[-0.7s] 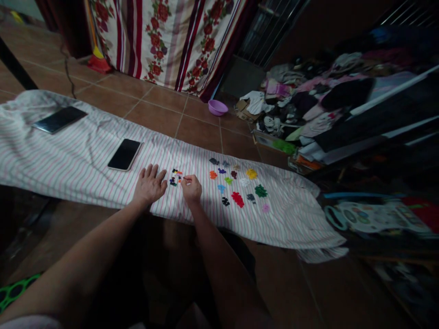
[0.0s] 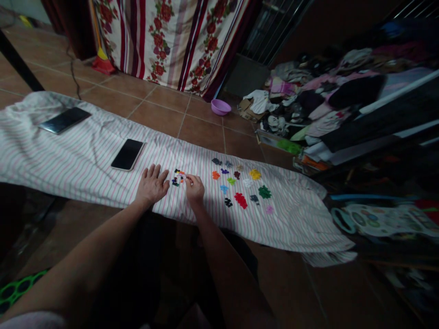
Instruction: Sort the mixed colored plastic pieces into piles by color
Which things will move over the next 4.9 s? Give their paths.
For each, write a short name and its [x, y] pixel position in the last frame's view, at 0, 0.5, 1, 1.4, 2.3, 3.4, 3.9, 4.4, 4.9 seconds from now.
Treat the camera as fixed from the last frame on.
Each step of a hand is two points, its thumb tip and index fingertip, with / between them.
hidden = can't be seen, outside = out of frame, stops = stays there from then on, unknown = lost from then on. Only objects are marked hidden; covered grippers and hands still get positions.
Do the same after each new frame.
small brown plastic piece: [186, 178] [209, 177] [240, 179] [242, 175] [237, 172] hidden hidden hidden hidden
right hand: [188, 179]/[185, 177] [210, 179]/[209, 176] [241, 178]/[240, 178] [245, 176]/[241, 175] [242, 175]/[236, 171] [238, 180]/[232, 174] [237, 178]/[232, 173] [238, 170]/[233, 167] [190, 178]/[183, 174]

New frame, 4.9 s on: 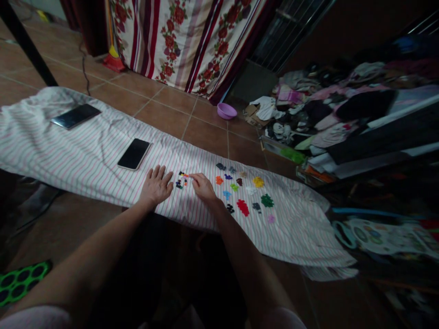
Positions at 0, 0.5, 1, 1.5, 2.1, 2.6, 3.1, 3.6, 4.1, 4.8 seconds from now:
small pale plastic piece: hidden hidden [190, 181] [191, 181] [195, 182] [233, 180] [262, 186] [263, 184] hidden hidden
right hand: [194, 182]/[187, 177] [188, 179]/[185, 178] [191, 184]/[188, 183] [192, 184]/[191, 183] [195, 184]/[193, 183] [234, 181]/[231, 179] [266, 189]/[262, 186] [265, 187]/[262, 185] [255, 186]/[253, 185] [233, 182]/[230, 180]

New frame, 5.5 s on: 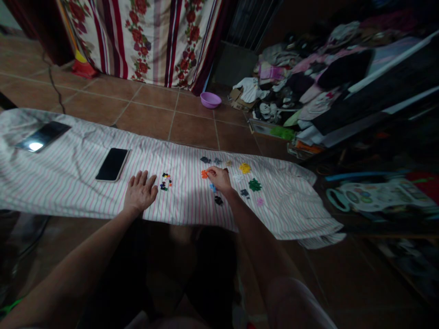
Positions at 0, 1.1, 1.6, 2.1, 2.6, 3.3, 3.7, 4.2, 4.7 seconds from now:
small orange plastic pieces: [169, 176] [169, 176] [170, 181] [172, 183] [178, 182] [180, 182] [199, 178] [211, 177] [209, 177]
right hand: [209, 174]/[206, 173] [179, 186]/[175, 185] [173, 187]/[170, 183] [173, 186]/[171, 186] [180, 184]/[177, 182] [183, 183]/[181, 181] [199, 180]/[199, 178] [214, 178]/[211, 176] [211, 179]/[209, 177]

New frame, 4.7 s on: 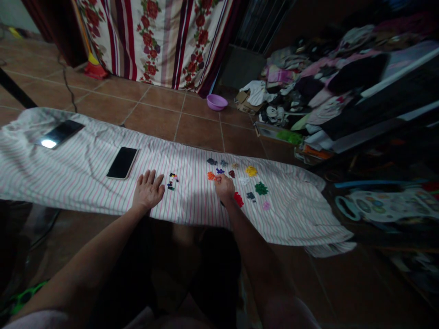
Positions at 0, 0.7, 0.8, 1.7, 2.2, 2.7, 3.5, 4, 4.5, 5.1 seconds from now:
right hand: [218, 181]/[216, 179] [216, 180]/[215, 176] [215, 180]/[214, 176] [216, 179]/[212, 175] [196, 182]/[190, 179] [173, 190]/[170, 185] [174, 189]/[172, 186] [175, 189]/[173, 187] [175, 188]/[175, 188] [180, 190]/[176, 187]

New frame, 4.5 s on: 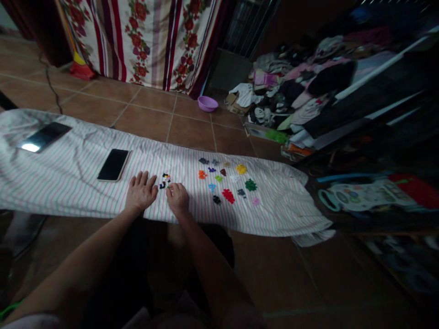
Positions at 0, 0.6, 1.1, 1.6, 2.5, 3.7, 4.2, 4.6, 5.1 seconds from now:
small green plastic piece: [168, 187] [171, 187] [184, 197] [219, 200] [255, 189] hidden hidden hidden hidden
right hand: [168, 188]/[168, 188] [174, 190]/[170, 187] [186, 199]/[184, 196] [220, 203]/[219, 200] [260, 190]/[258, 188] [228, 180]/[225, 178] [169, 187]/[165, 182] [163, 188]/[160, 182] [163, 189]/[160, 187]

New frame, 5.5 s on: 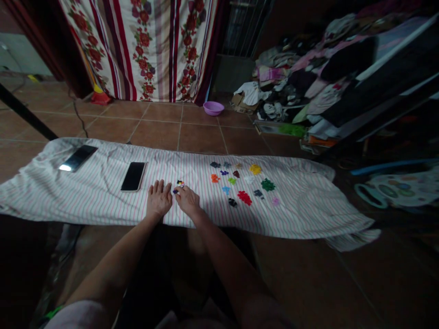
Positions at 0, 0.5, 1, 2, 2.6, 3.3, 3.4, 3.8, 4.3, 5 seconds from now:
small dark blue plastic pieces: [176, 192] [175, 194] [175, 194] [183, 190] [182, 189] [187, 189] [188, 189] [194, 187] [211, 180] [230, 175]
left hand: [169, 193]/[171, 184] [169, 193]/[170, 184] [170, 193]/[170, 184] [175, 195]/[174, 184] [179, 197]/[180, 184] [178, 194]/[177, 184] [178, 194]/[177, 183] [180, 195]/[184, 184] [180, 195]/[181, 183] [180, 195]/[179, 181]
right hand: [177, 194]/[175, 191] [179, 195]/[177, 191] [176, 197]/[174, 194] [185, 194]/[181, 191] [184, 194]/[181, 190] [187, 192]/[185, 190] [189, 192]/[186, 190] [195, 191]/[192, 189] [213, 183]/[208, 181] [233, 178]/[230, 174]

